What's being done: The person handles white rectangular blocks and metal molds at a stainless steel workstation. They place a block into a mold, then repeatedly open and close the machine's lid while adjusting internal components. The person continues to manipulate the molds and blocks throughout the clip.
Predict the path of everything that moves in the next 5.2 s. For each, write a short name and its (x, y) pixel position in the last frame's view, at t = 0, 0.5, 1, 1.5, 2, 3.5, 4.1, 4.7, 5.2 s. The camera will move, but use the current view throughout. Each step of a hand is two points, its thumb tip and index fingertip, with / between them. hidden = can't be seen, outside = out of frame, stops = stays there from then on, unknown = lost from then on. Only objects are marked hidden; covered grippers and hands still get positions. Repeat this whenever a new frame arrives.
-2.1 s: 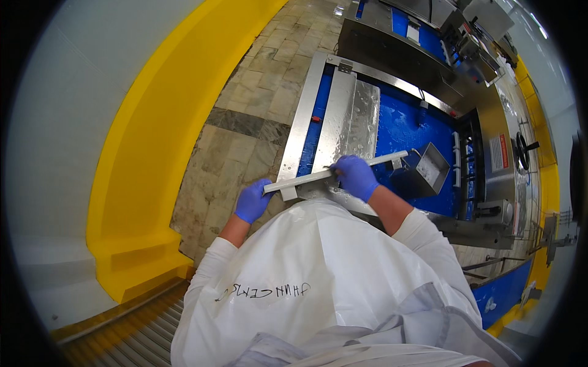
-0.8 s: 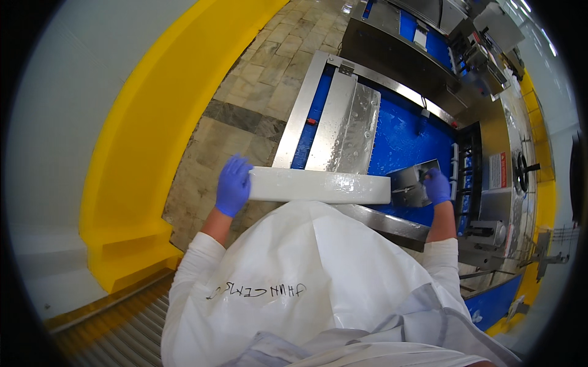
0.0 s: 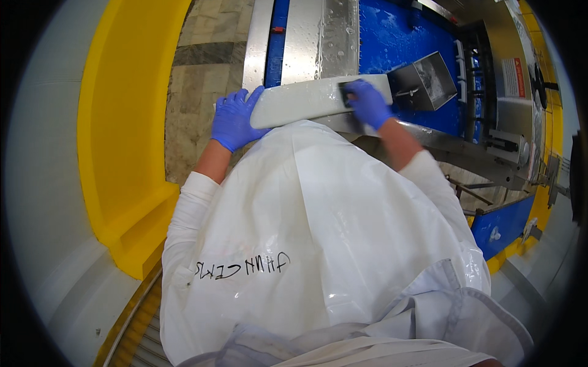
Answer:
long white plastic board with metal brackets: (311, 99) (310, 95) (304, 98) (306, 98) (303, 100) (309, 99) (300, 99) (319, 101) (332, 105)
green scouring pad: (346, 93) (297, 99) (326, 90) (371, 88) (335, 78) (377, 81) (370, 84) (359, 96) (349, 108)
left hand: (267, 128)/(259, 86) (268, 127)/(259, 86) (268, 128)/(259, 86) (269, 128)/(259, 86) (268, 129)/(260, 86) (266, 129)/(260, 88) (228, 114)/(226, 109) (245, 122)/(238, 111) (258, 120)/(253, 109)
right hand: (360, 92)/(354, 87) (318, 101)/(313, 98) (331, 94)/(326, 90) (363, 94)/(360, 86) (336, 77)/(333, 74) (379, 84)/(378, 76) (376, 90)/(372, 79) (435, 71)/(430, 66) (354, 107)/(348, 98)

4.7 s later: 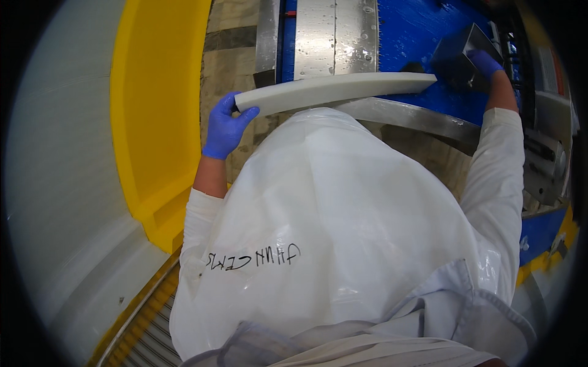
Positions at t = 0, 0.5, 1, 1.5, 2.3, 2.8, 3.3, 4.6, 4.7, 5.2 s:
long white plastic board with metal brackets: (335, 87) (351, 91) (357, 89) (358, 87) (362, 88) (377, 85) (373, 87) (378, 86) stops
green scouring pad: (381, 82) (369, 95) (377, 88) (421, 100) (407, 93) (318, 83) (291, 85) hidden hidden hidden
left hand: (257, 110)/(250, 100) (271, 108)/(266, 97) (280, 96)/(275, 87) (280, 97)/(276, 86) (281, 97)/(277, 88) (283, 95)/(279, 86) (292, 96)/(292, 84) stops
right hand: (471, 56)/(466, 50) (374, 94)/(367, 84) (380, 87)/(379, 83) (425, 102)/(429, 97) (418, 91)/(422, 88) (328, 85)/(327, 80) (299, 91)/(302, 85) (314, 82)/(318, 79) (311, 84)/(314, 81) (319, 83)/(317, 77)

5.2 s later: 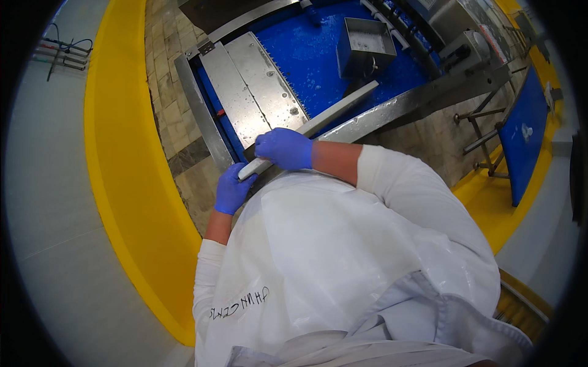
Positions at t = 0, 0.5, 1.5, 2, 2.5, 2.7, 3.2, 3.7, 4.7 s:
long white plastic board with metal brackets: (311, 127) (311, 134) (307, 132) (304, 133) (303, 133) (304, 132) (297, 136) (295, 134) (303, 130)
green scouring pad: hidden (329, 113) (342, 111) (321, 118) (308, 123) (330, 109) (300, 124) (278, 133) (364, 75)
right hand: (269, 156)/(265, 153) (334, 127)/(320, 117) (342, 114)/(334, 107) (333, 126)/(323, 114) (323, 134)/(312, 121) (336, 117)/(326, 106) (308, 130)/(300, 123) (286, 143)/(277, 140) (364, 73)/(362, 66)

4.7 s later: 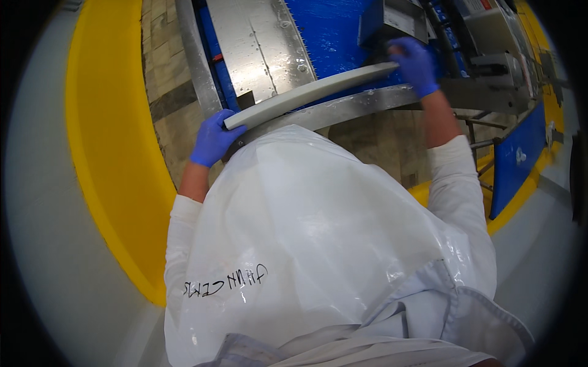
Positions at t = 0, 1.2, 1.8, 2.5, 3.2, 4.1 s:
long white plastic board with metal brackets: (311, 92) (295, 88) (289, 90) stops
green scouring pad: (390, 51) (243, 105) (254, 88) (225, 126) (334, 70) (321, 68)
left hand: (244, 127)/(237, 118) (214, 112)/(227, 110) (233, 133)/(234, 118) (235, 136)/(235, 119) (234, 138)/(234, 119) (225, 147)/(222, 141)
right hand: (390, 50)/(390, 43) (252, 107)/(244, 103) (255, 95)/(253, 92) (237, 127)/(234, 125) (332, 77)/(331, 71) (323, 74)/(325, 68)

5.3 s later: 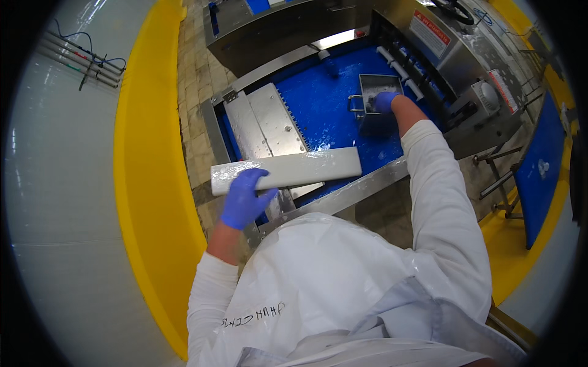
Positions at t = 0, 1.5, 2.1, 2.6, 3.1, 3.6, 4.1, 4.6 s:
long white plastic board with metal brackets: (289, 170) (334, 169) (341, 168) (339, 169) (333, 139) (260, 136) (273, 136) (282, 136)
green scouring pad: hidden (372, 97) (389, 96) (390, 128) (409, 82) (376, 81) (317, 83) (293, 83)
left hand: (273, 190)/(265, 174) (328, 170)/(315, 156) (340, 183)/(327, 151) (345, 167)/(335, 159) (319, 159)/(314, 151) (269, 157)/(264, 146) (282, 149)/(276, 145) (287, 139)/(277, 122)
right hand: (375, 113)/(374, 109) (372, 99)/(374, 96) (386, 100)/(389, 95) (395, 132)/(398, 127) (409, 83)/(412, 77) (384, 105)/(383, 104) (319, 74)/(308, 61) (305, 83)/(306, 65)

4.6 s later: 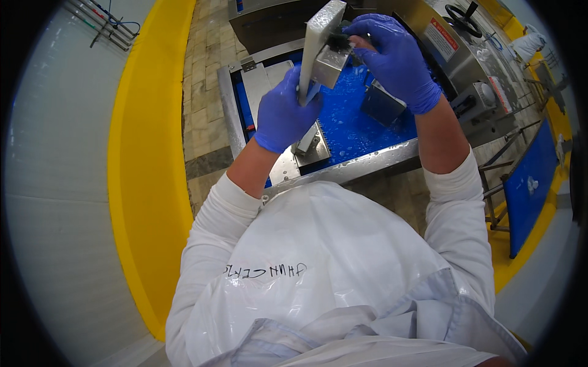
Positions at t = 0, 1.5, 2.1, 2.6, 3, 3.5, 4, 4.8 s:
long white plastic board with metal brackets: (312, 90) (311, 92) (311, 85) (307, 90) (308, 82) (303, 83) (304, 83) (296, 84)
green scouring pad: (339, 41) (262, 15) (268, 9) (277, 13) outside (280, 7) (263, 16) (294, 17)
left hand: (317, 93)/(309, 78) (304, 74)/(300, 67) (304, 73)/(300, 67) (306, 73)/(303, 65) (308, 74)/(303, 66) (303, 74)/(300, 65) (303, 75)/(301, 65) (295, 69)/(292, 61)
right hand: (350, 42)/(352, 31) (279, 16)/(283, 9) (287, 12)/(291, 4) (290, 5)/outside outside (284, 0)/(292, 2) outside/(292, 1) (295, 25)/(297, 15)

